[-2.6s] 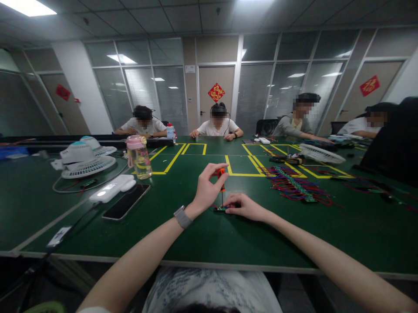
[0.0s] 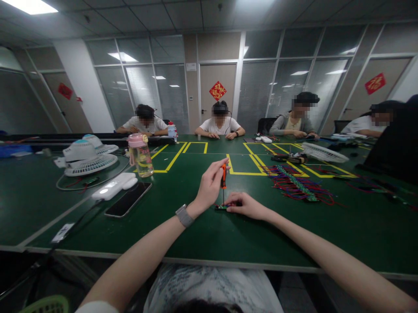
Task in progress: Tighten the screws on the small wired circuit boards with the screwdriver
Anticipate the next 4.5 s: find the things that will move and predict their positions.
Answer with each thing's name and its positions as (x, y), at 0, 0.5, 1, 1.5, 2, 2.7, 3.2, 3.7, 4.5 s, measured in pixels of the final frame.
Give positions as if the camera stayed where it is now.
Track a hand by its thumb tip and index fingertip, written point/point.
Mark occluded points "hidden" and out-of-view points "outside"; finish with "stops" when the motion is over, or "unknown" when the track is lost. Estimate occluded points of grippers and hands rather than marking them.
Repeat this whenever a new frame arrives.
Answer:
left hand: (223, 169)/(230, 160) (223, 170)/(230, 160) (226, 170)/(232, 161) (227, 171)/(231, 163) (228, 172)/(229, 165) (223, 169)/(229, 159) (231, 175)/(236, 164) stops

